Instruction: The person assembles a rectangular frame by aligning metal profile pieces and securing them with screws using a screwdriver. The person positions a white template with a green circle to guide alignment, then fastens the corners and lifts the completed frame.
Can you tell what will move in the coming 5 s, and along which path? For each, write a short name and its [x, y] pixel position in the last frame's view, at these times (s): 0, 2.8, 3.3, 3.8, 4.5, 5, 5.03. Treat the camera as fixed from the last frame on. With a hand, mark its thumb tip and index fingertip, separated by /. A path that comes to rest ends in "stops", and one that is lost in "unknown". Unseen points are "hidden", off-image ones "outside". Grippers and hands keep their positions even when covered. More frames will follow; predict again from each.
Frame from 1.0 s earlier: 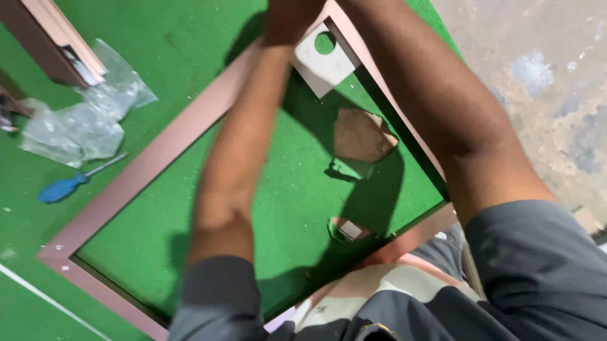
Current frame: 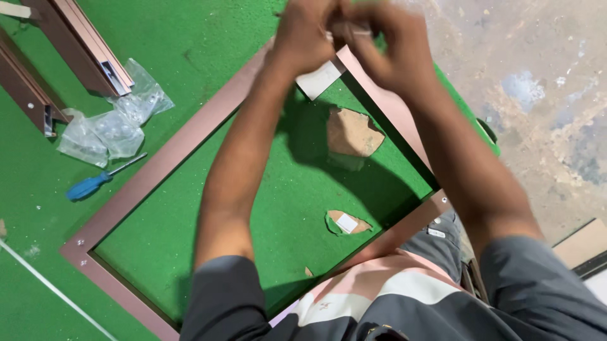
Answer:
silver cylindrical driver tool: [353, 31] hidden hidden hidden [488, 273] [487, 245] [493, 241]
white square template with round hole: [320, 76] [320, 76] [320, 76] [320, 76] [320, 76] [303, 90] [299, 99]
left hand: [344, 36]/[350, 26] [351, 50]/[296, 20] [350, 44]/[298, 17] [349, 43]/[302, 13] [372, 12]/outside [347, 83]/[300, 58] [342, 89]/[296, 64]

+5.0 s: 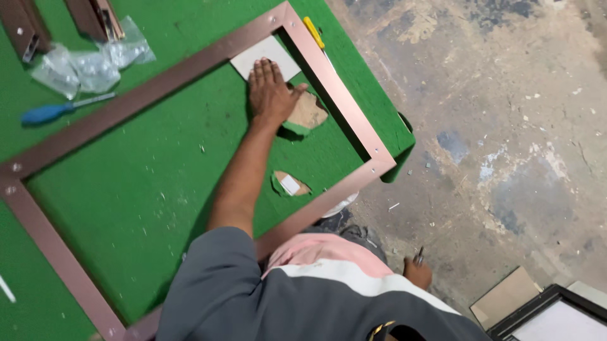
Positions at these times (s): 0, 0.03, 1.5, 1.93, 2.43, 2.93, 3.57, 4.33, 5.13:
silver cylindrical driver tool: [418, 258] [423, 254] [428, 177] [400, 118] [380, 117] [373, 121] [374, 124] hidden outside
white square template with round hole: [265, 61] [261, 68] [334, 161] [338, 154] [348, 153] [348, 151] [342, 149] stops
left hand: [304, 84]/[270, 61] [300, 88]/[265, 65] [368, 183]/[346, 151] [361, 184]/[342, 155] [384, 157]/[343, 150] [380, 156]/[344, 145] [375, 162]/[341, 152] [372, 158]/[365, 171] [362, 150]/[370, 160]
right hand: [408, 252]/[410, 263] [410, 248]/[412, 260] [420, 180]/[427, 179] [392, 115]/[406, 90] [354, 110]/[352, 88] [347, 118]/[342, 98] [346, 125]/[338, 109] outside [320, 152]/[311, 165]

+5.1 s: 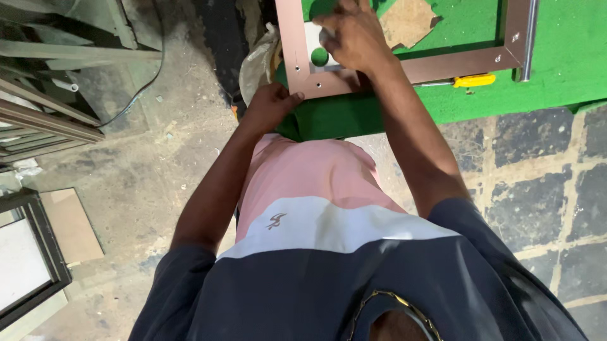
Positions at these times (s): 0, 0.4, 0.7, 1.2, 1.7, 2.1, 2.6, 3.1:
silver cylindrical driver tool: [529, 36] [529, 36] [529, 36] [529, 36] [529, 36] [530, 37] outside outside
yellow-handled screwdriver: [457, 82] [457, 82] [457, 82] [462, 84] [594, 89] outside stops
left hand: [302, 95]/[287, 104] [304, 96]/[289, 104] [294, 96]/[280, 106] [286, 97]/[286, 100] [279, 95]/[272, 105] [290, 91]/[281, 102] [266, 110]/[264, 105] [254, 153]/[253, 156]
right hand: [324, 40]/[316, 21] [316, 41]/[318, 24] [309, 51]/[313, 30] [423, 103]/[438, 83] [481, 85]/[487, 81] [496, 75]/[513, 73] [502, 28]/[512, 36] outside

